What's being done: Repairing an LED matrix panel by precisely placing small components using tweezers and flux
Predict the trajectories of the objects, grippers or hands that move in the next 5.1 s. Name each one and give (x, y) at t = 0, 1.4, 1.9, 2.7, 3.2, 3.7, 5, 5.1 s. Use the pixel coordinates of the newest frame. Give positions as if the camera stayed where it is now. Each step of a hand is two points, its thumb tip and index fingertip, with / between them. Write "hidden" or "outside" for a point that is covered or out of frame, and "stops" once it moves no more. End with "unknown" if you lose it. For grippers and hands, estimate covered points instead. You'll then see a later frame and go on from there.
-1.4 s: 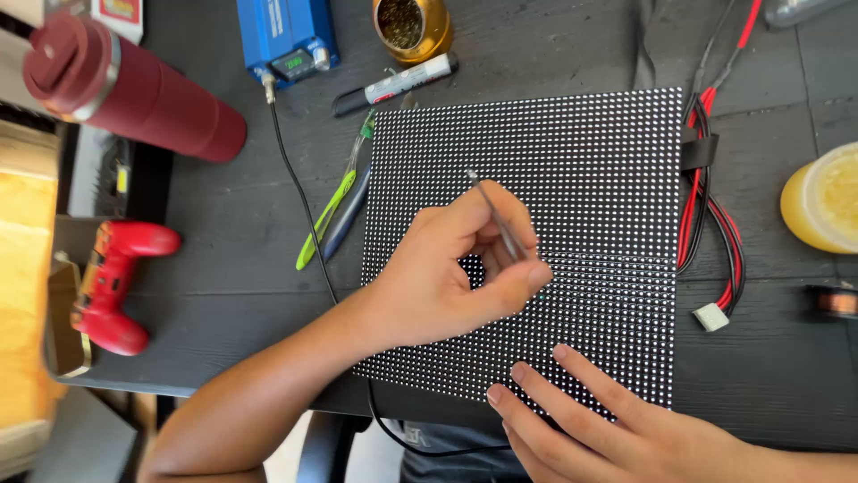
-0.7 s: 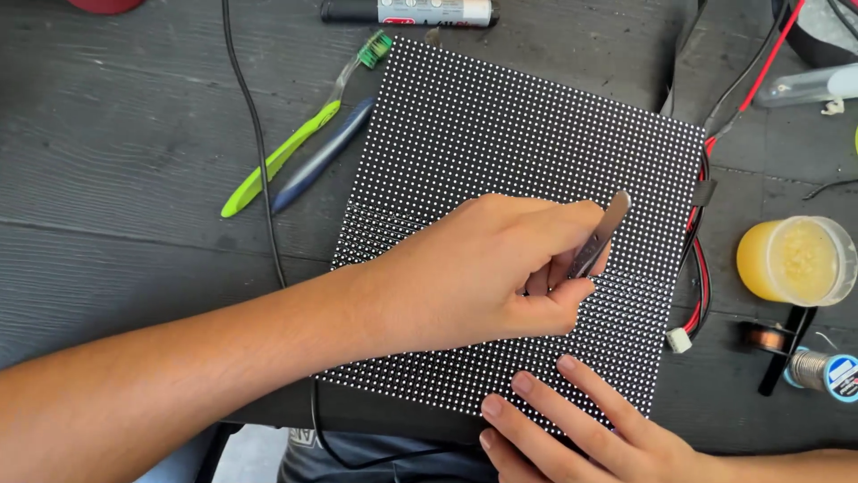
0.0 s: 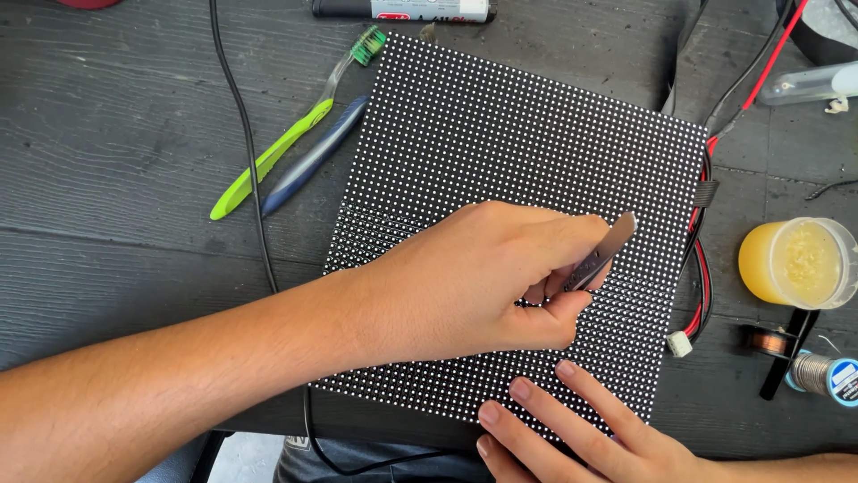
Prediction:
metal tweezers: (598, 255) (587, 270) (577, 274) stops
left hand: (574, 300)/(573, 293) (574, 304)/(568, 307) (563, 306)/(567, 312) stops

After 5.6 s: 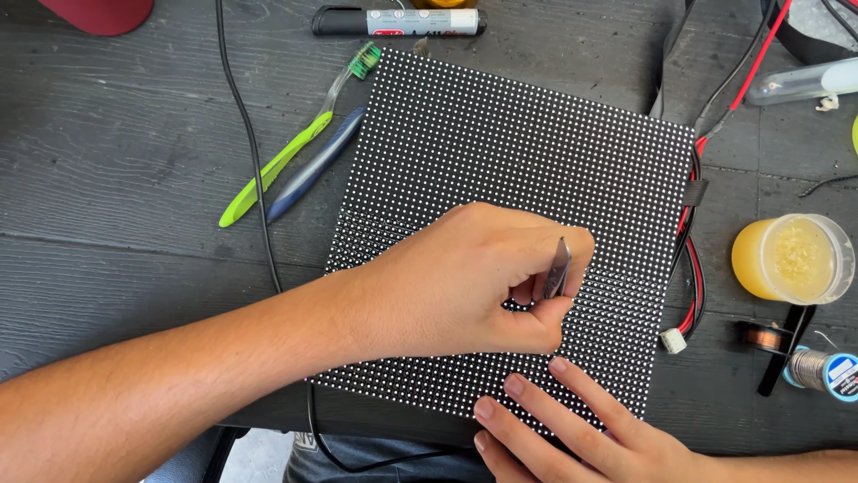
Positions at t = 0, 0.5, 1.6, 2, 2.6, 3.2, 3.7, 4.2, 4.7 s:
left hand: (553, 302)/(549, 305) (552, 300)/(548, 301) (552, 297)/(547, 298) (555, 298)/(553, 301) (564, 299)/(559, 300) (568, 306)/(567, 303) (570, 306)/(567, 309) (567, 308)/(566, 306) (575, 303)/(568, 304)

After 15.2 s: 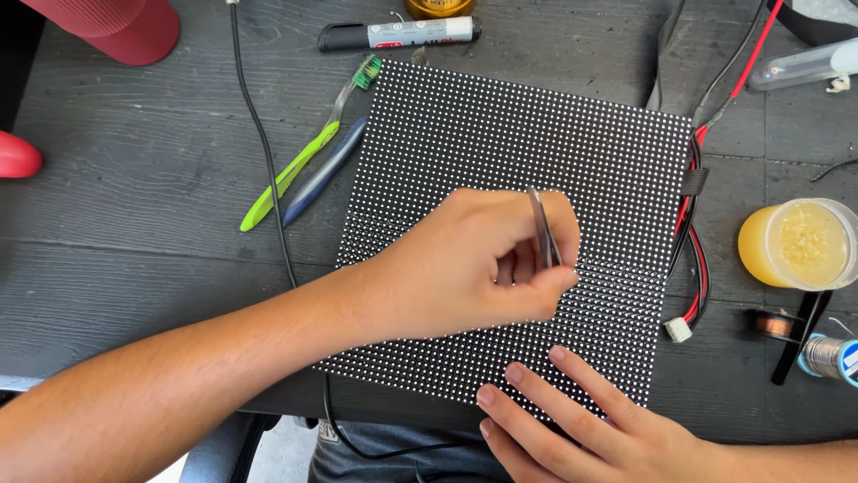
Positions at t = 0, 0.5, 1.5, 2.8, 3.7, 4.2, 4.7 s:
metal tweezers: (544, 232) (496, 117) (485, 187) stops
dark blue toothbrush: (347, 144) (347, 144) (347, 144) (352, 82) (480, 214) (477, 252) (479, 228)
left hand: (564, 276)/(561, 269) (575, 172)/(542, 183) (307, 189)/(290, 148) (309, 144)/(293, 131) (512, 233)/(444, 199) (500, 274)/(452, 217) (500, 232)/(444, 180)
right hand: (509, 428)/(480, 416) outside/(496, 446) outside (600, 475)/(607, 453) (608, 445)/(623, 404) (588, 428)/(607, 388) (579, 418)/(598, 382)

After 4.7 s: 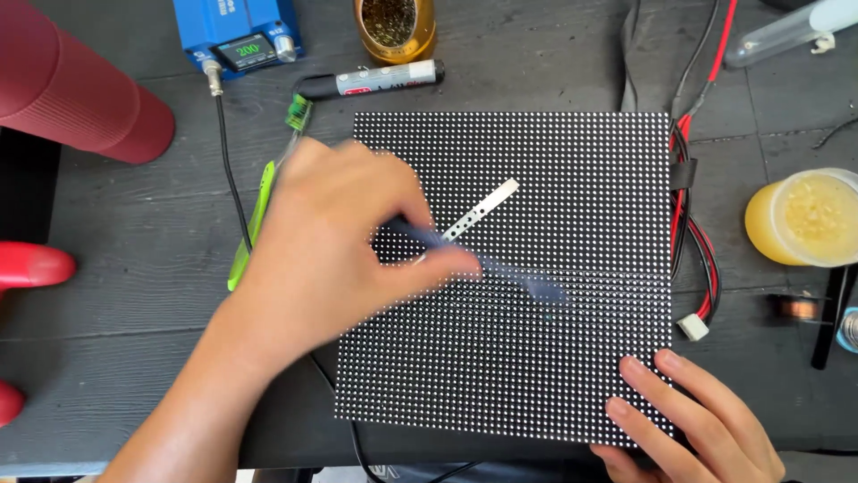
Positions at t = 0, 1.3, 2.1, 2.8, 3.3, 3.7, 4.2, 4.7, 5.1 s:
metal tweezers: (471, 219) (471, 219) (471, 219) (471, 219) (471, 219) (471, 219) (471, 219) (471, 219) (544, 214)
dark blue toothbrush: (469, 259) (462, 270) (447, 253) (456, 272) (459, 277) (429, 220) (432, 192) (435, 172) (435, 172)
left hand: (478, 272)/(414, 232) (480, 283)/(414, 247) (464, 263)/(396, 234) (471, 291)/(412, 246) (474, 294)/(414, 257) (442, 229)/(370, 208) (413, 206)/(385, 193) (452, 241)/(419, 217) (480, 270)/(465, 262)
right hand: (602, 439)/(614, 399) (598, 432)/(608, 396) (592, 430)/(607, 396) (594, 430)/(606, 396) (592, 428)/(607, 394) (592, 432)/(608, 399) (593, 433)/(609, 399) (596, 446)/(613, 403) (590, 451)/(607, 403)

